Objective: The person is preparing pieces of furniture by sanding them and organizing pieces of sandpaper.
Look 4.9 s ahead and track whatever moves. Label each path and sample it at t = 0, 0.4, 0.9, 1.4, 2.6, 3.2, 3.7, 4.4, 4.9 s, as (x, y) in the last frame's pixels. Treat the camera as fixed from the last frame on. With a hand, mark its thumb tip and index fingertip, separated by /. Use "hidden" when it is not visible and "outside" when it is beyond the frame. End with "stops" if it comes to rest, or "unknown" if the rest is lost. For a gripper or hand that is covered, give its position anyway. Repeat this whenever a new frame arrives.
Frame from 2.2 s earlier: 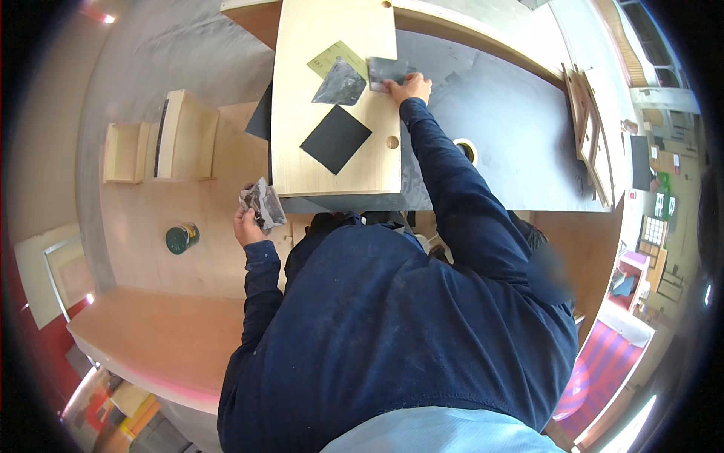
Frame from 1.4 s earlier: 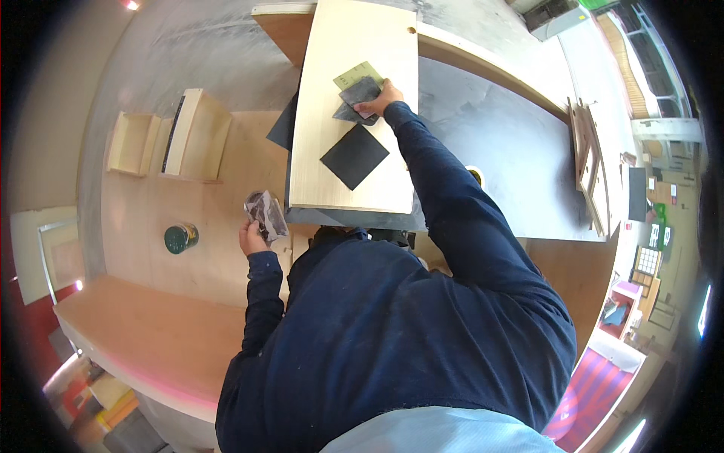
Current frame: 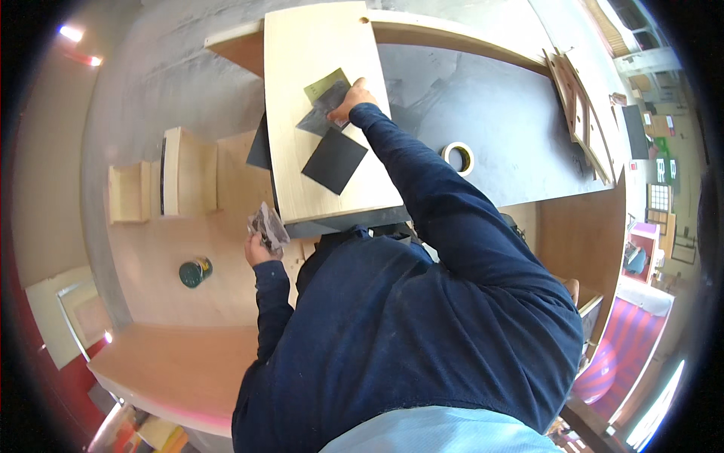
worn mottled sandpaper: (268, 228) (272, 222) (269, 226) (274, 211) (347, 168) (346, 173) (349, 172) (381, 162) (384, 161)
gray square sandpaper: (331, 101) (341, 108) (406, 97) (497, 115) (494, 141) stops
gray angular sandpaper scrap: (315, 121) (312, 128) (375, 95) (494, 101) (485, 125) stops
yellow-green sandpaper: (325, 85) (332, 91) (408, 78) (501, 107) (506, 134) stops
left hand: (257, 232)/(256, 224) (261, 230)/(258, 223) (258, 233)/(257, 228) (261, 216)/(260, 208) (307, 197)/(284, 196) (299, 193)/(283, 199) (307, 203)/(284, 198) (299, 199)/(282, 201) (279, 197)/(277, 202)
right hand: (332, 119)/(362, 92) (335, 122)/(349, 111) (396, 99)/(403, 95) (506, 126)/(506, 124) (358, 170)/(356, 160) (359, 175)/(357, 164) (362, 173)/(358, 163) (395, 161)/(393, 152) (402, 161)/(396, 151)

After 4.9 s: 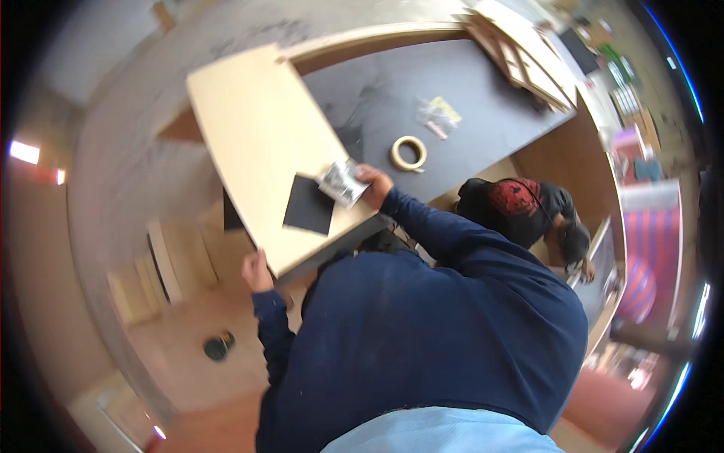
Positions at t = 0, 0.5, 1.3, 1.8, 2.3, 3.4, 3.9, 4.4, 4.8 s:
light wooden furniture panel: (271, 153) (296, 164) (295, 171) (285, 189) (273, 182) stops
worn mottled sandpaper: (343, 182) (364, 173) (335, 185) (307, 231) (313, 266) (329, 323) (304, 335) (302, 337) (299, 339)
folded gray sandpaper: hidden hidden hidden hidden hidden (301, 290) (286, 282) (287, 288) (282, 289)
left hand: (262, 249)/(263, 255) (243, 237)/(276, 232) (277, 245)/(273, 247) (273, 274)/(267, 274) (301, 270)/(293, 277) (329, 340)/(329, 330) (302, 343)/(305, 333) (300, 346)/(303, 337) (296, 347)/(299, 338)
right hand: (358, 175)/(350, 168) (379, 167)/(363, 159) (351, 184)/(348, 174) (315, 237)/(314, 227) (309, 236)/(313, 249) (302, 287)/(289, 282) (295, 277)/(289, 269) (290, 282)/(288, 274) (284, 285)/(284, 278)

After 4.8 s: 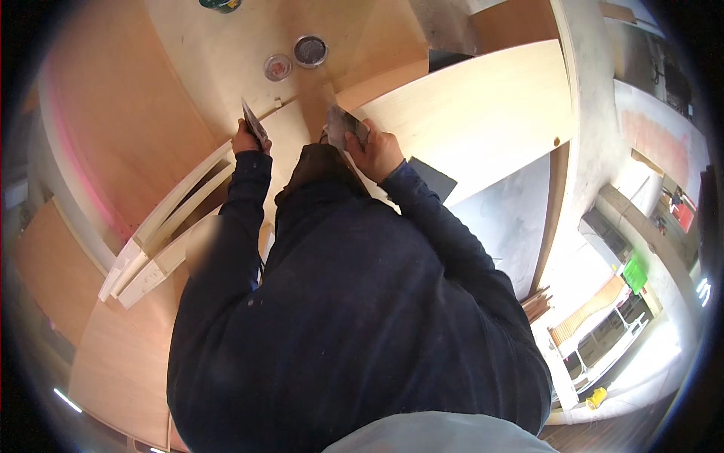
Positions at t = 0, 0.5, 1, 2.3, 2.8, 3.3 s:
worn mottled sandpaper: (255, 126) (255, 127) (245, 141) (375, 185) (490, 175) (429, 158)
folded gray sandpaper: (344, 127) (343, 130) (343, 125) (404, 167) hidden hidden
left hand: (240, 118)/(253, 121) (238, 119)/(253, 121) (230, 136)/(244, 135) (361, 157)/(354, 135) (299, 158)/(288, 132) (202, 157)/(203, 148)
right hand: (352, 133)/(360, 132) (347, 138)/(357, 135) (347, 137)/(357, 132) (391, 178)/(386, 165) (500, 183)/(508, 168) (375, 87)/(378, 74)

